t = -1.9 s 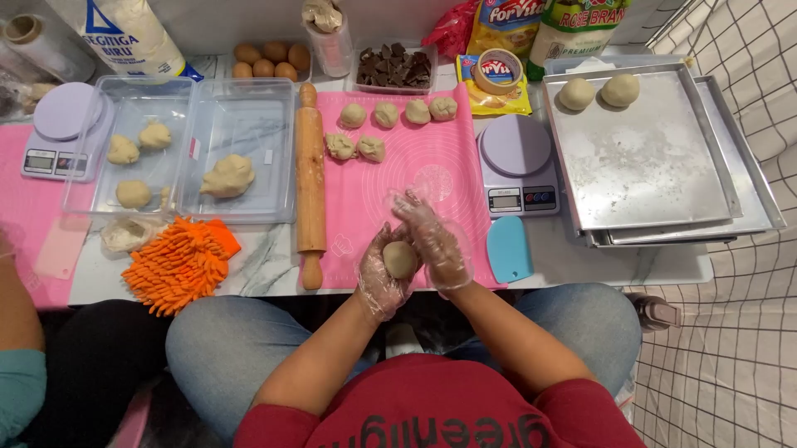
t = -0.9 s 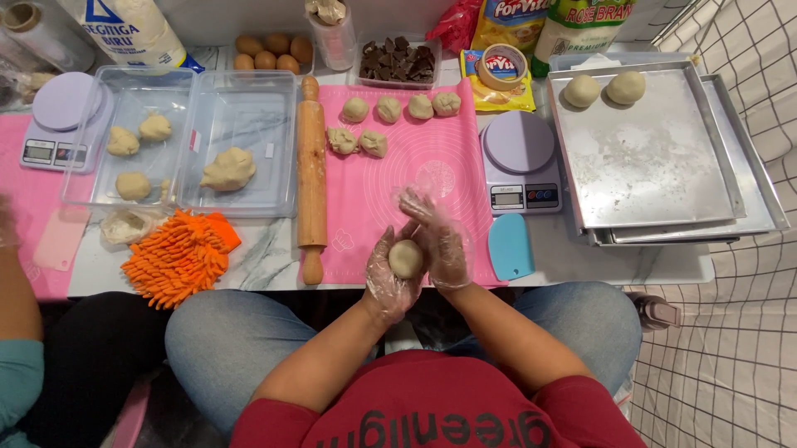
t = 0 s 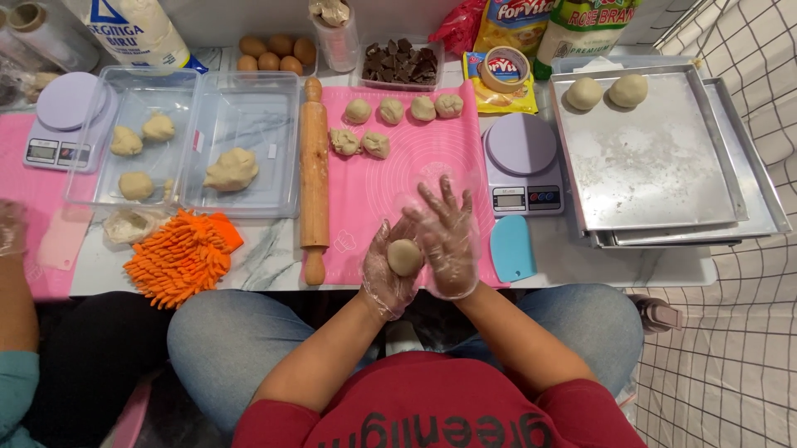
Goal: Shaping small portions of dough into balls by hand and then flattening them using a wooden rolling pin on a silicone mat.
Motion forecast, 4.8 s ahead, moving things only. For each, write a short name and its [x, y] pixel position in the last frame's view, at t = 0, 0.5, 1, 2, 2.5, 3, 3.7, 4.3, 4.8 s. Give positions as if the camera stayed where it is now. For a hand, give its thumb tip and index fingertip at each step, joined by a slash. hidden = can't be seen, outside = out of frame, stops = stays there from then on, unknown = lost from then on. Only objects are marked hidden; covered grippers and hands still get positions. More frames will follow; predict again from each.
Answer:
smooth dough ball: [403, 256] [409, 260] [403, 276] [403, 262] [404, 254] hidden hidden [376, 248] [429, 229]
left hand: [386, 224]/[413, 211] [401, 222]/[419, 223] [393, 239]/[405, 207] [345, 218]/[378, 192] [382, 226]/[412, 210] [363, 218]/[406, 197] [375, 221]/[414, 202] [325, 216]/[358, 188] [385, 285]/[371, 211]
right hand: [411, 236]/[399, 210] [415, 233]/[392, 210] [387, 262]/[390, 249] [379, 302]/[375, 293] [406, 249]/[389, 210] [384, 273]/[389, 255] [408, 250]/[393, 220] [387, 259]/[393, 215] [446, 208]/[426, 201]

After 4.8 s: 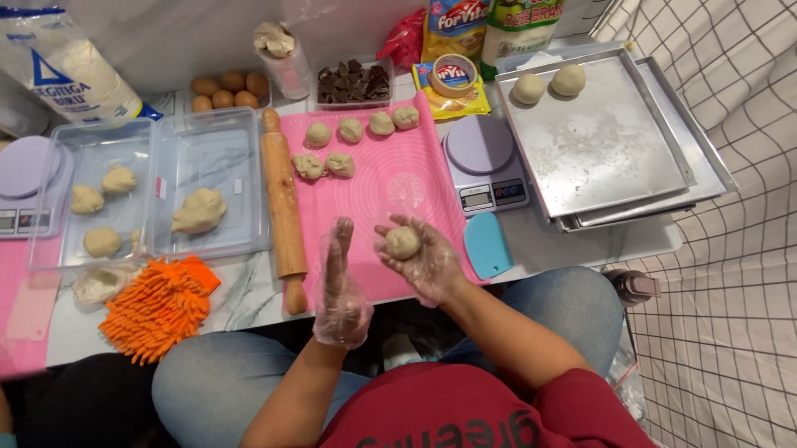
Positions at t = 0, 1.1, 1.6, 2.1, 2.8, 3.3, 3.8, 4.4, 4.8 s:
smooth dough ball: [401, 243] hidden [605, 69] stops
lumpy dough piece: [339, 164] [339, 164] [339, 164] [339, 164] [339, 164] [365, 140] [400, 211] [401, 224] [370, 246]
left hand: [359, 307]/[335, 236] [313, 261]/[336, 234] [329, 265]/[332, 240] [408, 301]/[403, 285] [380, 302]/[374, 282] [369, 312]/[359, 279] stops
right hand: [414, 219]/[394, 215] [622, 84]/[616, 59] [736, 97]/[707, 38] [427, 233]/[393, 214] [351, 189]/[360, 158] [353, 145]/[359, 132] [401, 194]/[393, 183] [419, 189]/[393, 214] [357, 227]/[354, 204]

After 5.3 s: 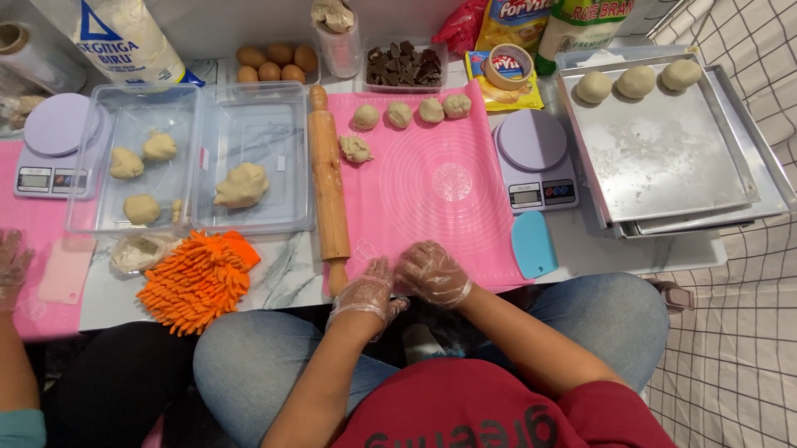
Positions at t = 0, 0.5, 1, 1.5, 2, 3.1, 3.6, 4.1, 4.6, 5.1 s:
right hand: [391, 278]/[396, 267] [396, 236]/[395, 224] [405, 222]/[405, 196] [409, 253]/[401, 228] [404, 247]/[404, 233] [408, 221]/[412, 216] [399, 190]/[402, 179] [396, 216]/[403, 213] [393, 234]/[396, 223] [393, 228]/[384, 199]

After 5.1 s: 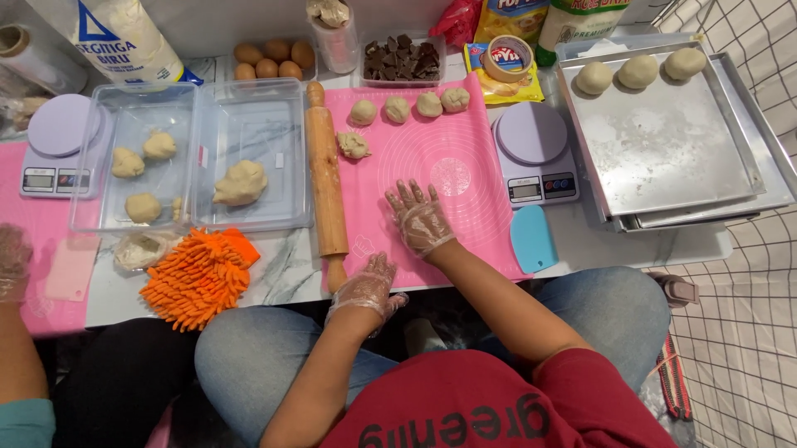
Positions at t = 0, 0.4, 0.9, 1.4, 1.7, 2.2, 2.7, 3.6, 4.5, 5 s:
left hand: [401, 302]/[390, 265] [438, 294]/[424, 252] [441, 310]/[443, 307] [401, 297]/[395, 267] stops
right hand: [392, 223]/[384, 194] [434, 228]/[469, 187] [437, 229]/[444, 186] [413, 229]/[408, 222] [409, 223]/[396, 216] [389, 210]/[391, 188] [406, 224]/[421, 218] [414, 225]/[421, 191] [411, 227]/[420, 191] [406, 219]/[416, 184]

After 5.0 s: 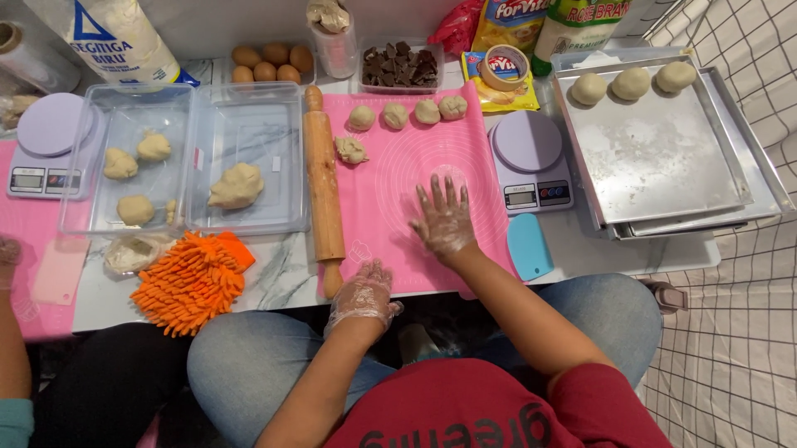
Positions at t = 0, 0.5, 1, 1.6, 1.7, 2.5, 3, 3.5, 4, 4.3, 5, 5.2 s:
lumpy dough piece: hidden hidden [421, 228] [416, 227] [415, 226] [407, 215] hidden hidden hidden hidden hidden hidden
right hand: [404, 225]/[414, 190] [395, 221]/[408, 186] [427, 205]/[434, 168] [410, 239]/[413, 208] [393, 257]/[389, 225] [401, 223]/[398, 196] [395, 215]/[393, 190] [396, 211]/[390, 185] [389, 213]/[386, 188] [382, 253]/[377, 228] [375, 230]/[369, 207] [407, 216]/[402, 191]

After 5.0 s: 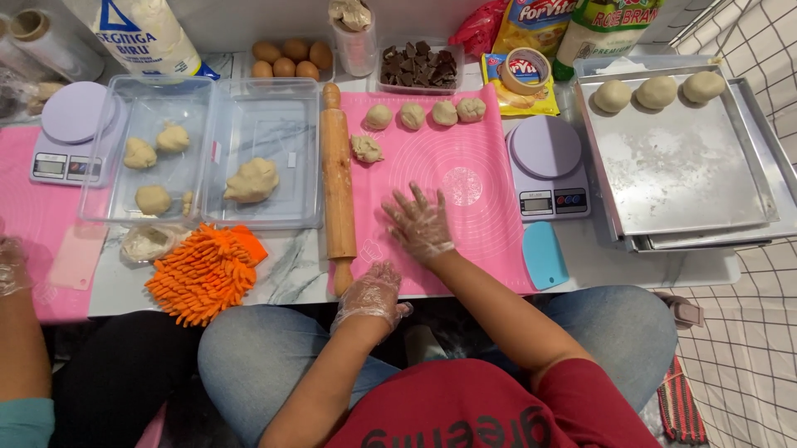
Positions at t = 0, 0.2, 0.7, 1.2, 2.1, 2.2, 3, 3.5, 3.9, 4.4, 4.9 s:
right hand: [388, 229]/[383, 205] [420, 216]/[416, 190] [401, 207]/[399, 182] [388, 219]/[384, 196] [417, 244]/[406, 223] [396, 245]/[388, 222] [411, 197]/[411, 175] [397, 202]/[397, 180] [402, 241]/[396, 217] [419, 238]/[410, 212] [429, 213]/[427, 188]

